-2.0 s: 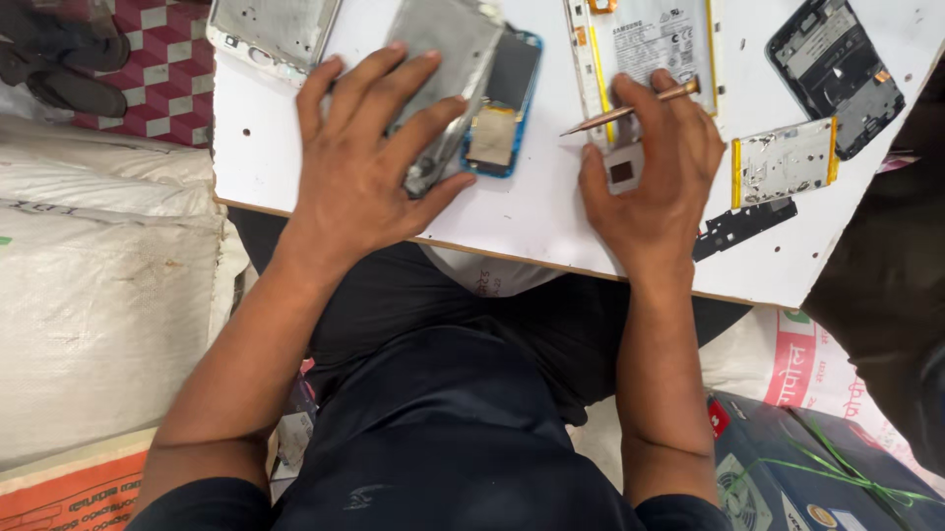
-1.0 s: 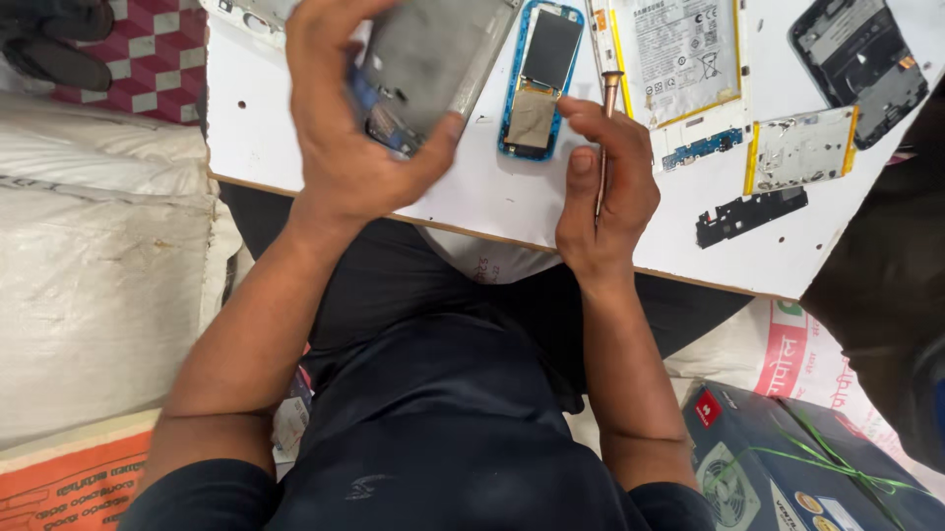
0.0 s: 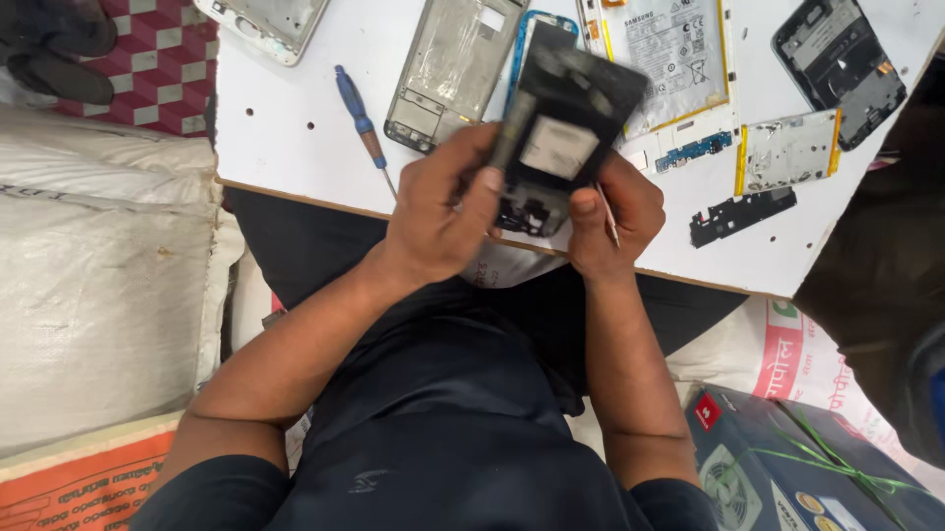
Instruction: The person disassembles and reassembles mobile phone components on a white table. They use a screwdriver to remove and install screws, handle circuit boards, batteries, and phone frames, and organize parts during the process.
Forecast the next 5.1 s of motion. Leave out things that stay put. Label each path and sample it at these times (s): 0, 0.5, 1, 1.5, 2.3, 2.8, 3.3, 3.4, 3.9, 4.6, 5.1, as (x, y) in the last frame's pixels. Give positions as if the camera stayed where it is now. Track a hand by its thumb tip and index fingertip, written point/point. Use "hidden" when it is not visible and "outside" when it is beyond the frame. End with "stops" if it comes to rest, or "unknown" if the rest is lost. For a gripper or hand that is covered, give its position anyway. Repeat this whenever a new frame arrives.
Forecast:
rose-gold precision screwdriver: (604, 204) (644, 208) (661, 208) (656, 214) (621, 89) (627, 85) (611, 86) (631, 89) (745, 88) (882, 86) (894, 59)
black phone frame with white label and grey metal face: (564, 140) (621, 129) (650, 128) (640, 137) (524, 55) (535, 50) (519, 16) (538, 7) (486, 38) (832, 59) (843, 48)
grey metal phone frame: (450, 66) (450, 66) (513, 29) outside hidden hidden hidden hidden hidden hidden hidden
left hand: (492, 169)/(504, 131) (496, 119)/outside (503, 128)/outside (471, 39)/outside (536, 36)/outside (500, 22)/(548, 24) (547, 40)/outside (545, 55)/outside (471, 60)/outside (517, 100)/outside (299, 16)/outside
right hand: (584, 191)/(583, 147) (623, 174)/(619, 161) (646, 179)/(639, 160) (632, 188)/(636, 161) (544, 86)/(599, 22) (571, 77)/(601, 36) (570, 82)/(591, 38) (567, 84)/(595, 49) (489, 146)/(594, 20) (781, 128)/(923, 34) (836, 122)/outside

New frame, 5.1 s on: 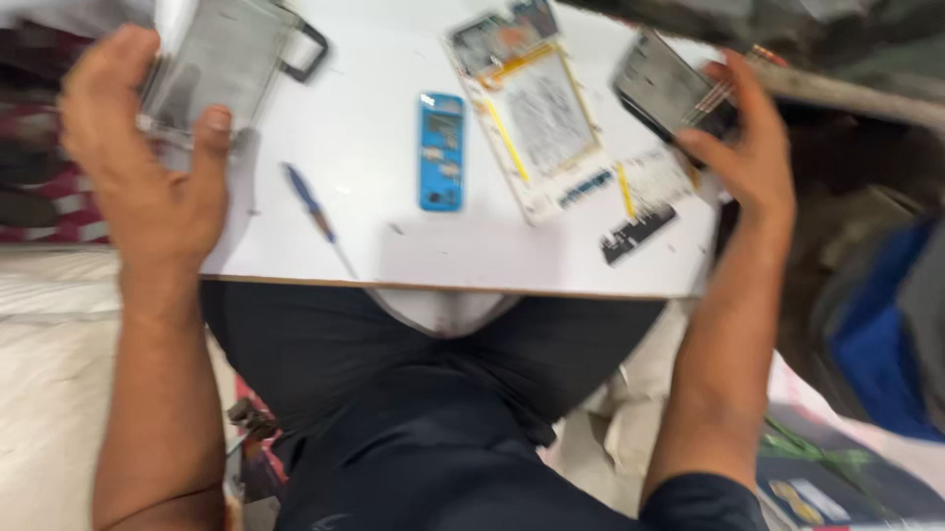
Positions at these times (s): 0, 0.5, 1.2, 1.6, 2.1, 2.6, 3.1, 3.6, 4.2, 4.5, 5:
rose-gold precision screwdriver: (718, 94) (741, 152) (736, 134) (762, 137) (760, 140) (758, 142) (756, 144) (779, 238) (680, 237) (620, 246) (554, 249)
blue-handled screwdriver: (316, 215) (316, 215) (316, 215) (316, 215) (316, 215) (316, 215) (316, 215) (316, 215) (334, 171) (403, 170) (433, 216)
left hand: (238, 115)/(161, 46) (200, 97)/(191, 67) (197, 96)/(186, 62) (189, 93)/(175, 55) (196, 88)/(194, 61) (196, 96)/(197, 79) (226, 107)/(180, 87) (256, 147)/(218, 134) (339, 175)/(321, 144) (403, 177)/(399, 157) (450, 206)/(436, 187)
right hand: (694, 145)/(743, 66) (756, 135)/(737, 137) (748, 124)/(739, 124) (754, 129)/(747, 125) (737, 122)/(736, 119) (739, 123)/(740, 116) (753, 149)/(766, 132) (783, 221)/(779, 201) (674, 223)/(687, 201) (606, 244)/(601, 215) (533, 260)/(526, 241)

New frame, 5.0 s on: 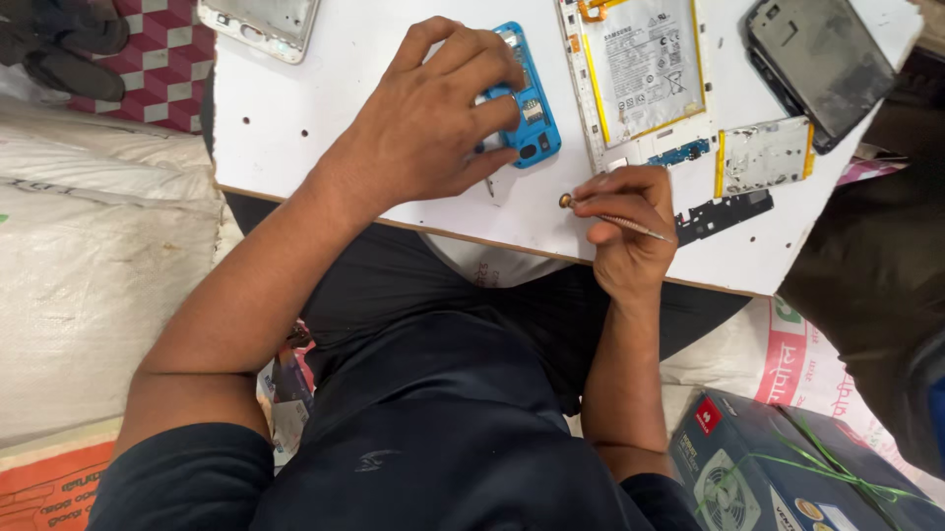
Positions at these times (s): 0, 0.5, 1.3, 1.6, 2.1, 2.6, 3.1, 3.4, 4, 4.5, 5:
rose-gold precision screwdriver: (620, 221) (622, 214) (534, 115) (615, 200) (614, 131) (603, 122) (596, 105) (615, 117) (575, 127) (573, 140) (471, 107)
blue keypad phone housing: (523, 94) (514, 108) (411, 135) (495, 122) (486, 131) (494, 124) (499, 106) (495, 100) (493, 101) (497, 103) (501, 97)
blue-handled screwdriver: (484, 165) (484, 165) (503, 84) (527, 67) stops
left hand: (507, 154)/(495, 129) (504, 123)/(534, 72) (433, 138)/(387, 40) (489, 168)/(486, 79) (472, 163)/(474, 109) (477, 159)/(477, 102) (487, 139)/(456, 90) (485, 135)/(453, 92) (469, 129)/(457, 95) (460, 124)/(456, 98) unknown
right hand: (593, 231)/(587, 206) (618, 212)/(632, 192) (514, 107)/(517, 81) (591, 185)/(591, 154) (583, 137)/(676, 121) (578, 124)/(643, 130) (578, 106)/(634, 109) (590, 119)/(663, 121) (550, 127)/(601, 130) (553, 131)/(594, 139) (465, 117)/(487, 97)

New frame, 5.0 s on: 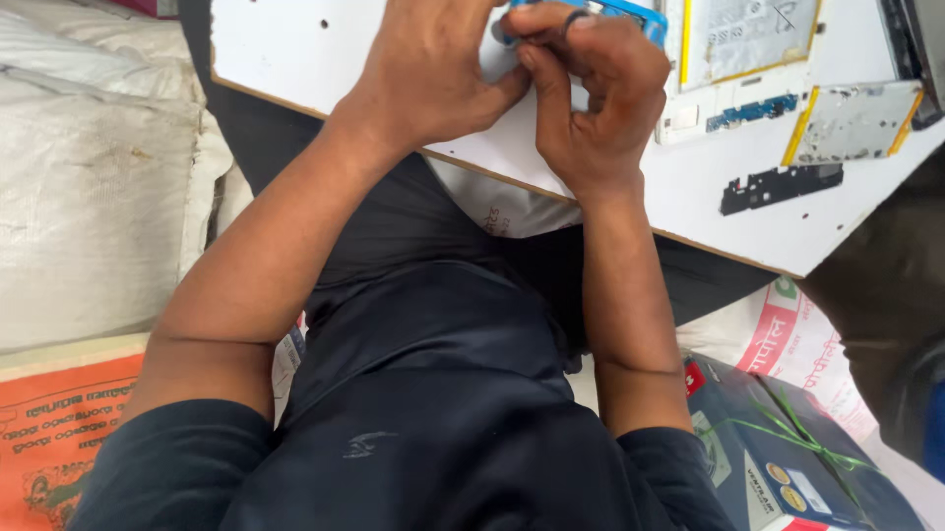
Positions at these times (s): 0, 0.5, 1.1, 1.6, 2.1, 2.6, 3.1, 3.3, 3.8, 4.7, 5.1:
rose-gold precision screwdriver: (549, 32) (558, 55) (625, 18) (702, 46) (769, 70) (720, 61) (667, 51) (645, 47) (617, 209) (555, 222) (539, 188)
blue keypad phone housing: (575, 24) (582, 17) (559, 27) (560, 25) (564, 35) (569, 46) (555, 64) (565, 86) (531, 76) (513, 70) (516, 70)
phone circuit board with small screen: hidden hidden hidden hidden hidden (607, 28) (572, 65) (565, 92) (532, 76) (514, 70) (519, 66)
right hand: (531, 46)/(584, 22) (528, 52)/(581, 47) (572, 24)/(639, 19) outside (760, 66)/(785, 54) (585, 119)/(629, 97) (587, 143)/(601, 102) (626, 112)/(646, 53) (604, 192)/(615, 170) (541, 195)/(530, 179) (507, 182)/(515, 174)

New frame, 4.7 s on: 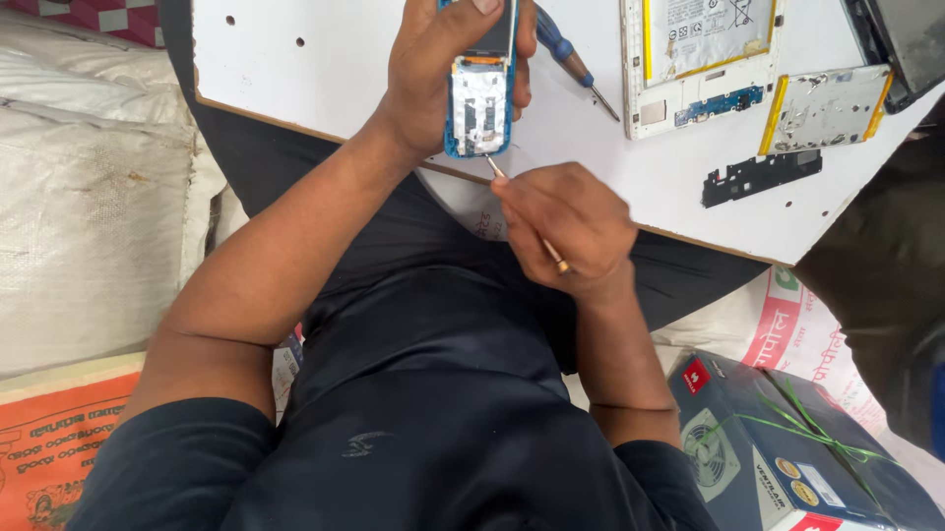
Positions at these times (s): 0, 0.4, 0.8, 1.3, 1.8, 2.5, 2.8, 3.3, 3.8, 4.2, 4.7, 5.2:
rose-gold precision screwdriver: (529, 217) (513, 184) (577, 150) (592, 137) (628, 145) (583, 144) (605, 126) (603, 121) (619, 90) (611, 91) (614, 93) (604, 123)
blue keypad phone housing: (480, 71) (481, 70) (476, 75) (497, 70) (529, 73) (544, 63) (553, 72) (553, 81) (558, 79) (553, 79) stops
phone circuit board with small screen: (481, 71) (484, 66) (491, 76) (523, 94) (535, 88) (519, 81) (530, 93) stops
left hand: outside/(519, 21) outside/(513, 30) (498, 14)/(512, 32) (546, 95)/(525, 3) (484, 53)/outside (547, 77)/outside (571, 89)/outside (575, 103)/outside (569, 105)/outside (570, 99)/outside (558, 108)/outside (579, 99)/outside
right hand: (515, 191)/(500, 174) (483, 181)/(487, 171) (536, 153)/(549, 124) (532, 135)/(562, 117) (564, 143)/(598, 129) (569, 154)/(586, 101) (604, 108)/(598, 83) (600, 98)/(591, 78) (634, 71)/(609, 62) (628, 76)/(604, 62) (634, 81)/(608, 72) (595, 108)/(606, 86)

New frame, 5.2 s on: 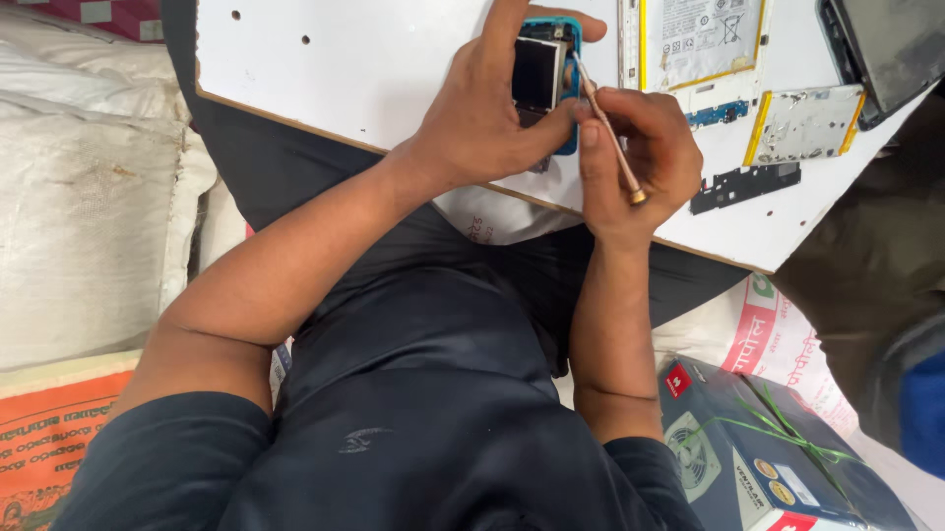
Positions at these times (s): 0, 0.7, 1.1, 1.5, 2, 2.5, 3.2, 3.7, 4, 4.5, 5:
rose-gold precision screwdriver: (605, 128) (611, 118) (635, 118) (657, 86) (654, 73) (645, 38) (619, 119) (641, 100) (722, 63) (539, 97) (678, 32)
blue keypad phone housing: (552, 84) (552, 76) (553, 71) (559, 72) (559, 69) (555, 76) (539, 88) (562, 73) (648, 26) stops
phone circuit board with small screen: (536, 103) (541, 103) (540, 106) (545, 113) (545, 110) (543, 115) (504, 92) (487, 104) (482, 97) (459, 113) (480, 115)
blue-handled screwdriver: (585, 91) (585, 91) (585, 91) (585, 91) (585, 91) (585, 91) (585, 91) (585, 91) (585, 91) (558, 77) outside
left hand: (582, 104)/outside (582, 101)/outside (563, 112)/outside (554, 121)/(570, 10) (557, 115)/(575, 5) (551, 128)/(582, 4) (522, 94)/outside (501, 91)/outside (492, 89)/outside (467, 111)/outside (481, 105)/(505, 26)
right hand: (598, 114)/(608, 93) (592, 86)/(606, 72) (603, 82)/(617, 71) (612, 60)/(632, 66) (616, 42)/(617, 55) (624, 22)/(611, 51) (589, 97)/(613, 75) (596, 81)/(630, 63) (675, 36)/(708, 20) (536, 99)/(518, 62) (653, 21)/outside

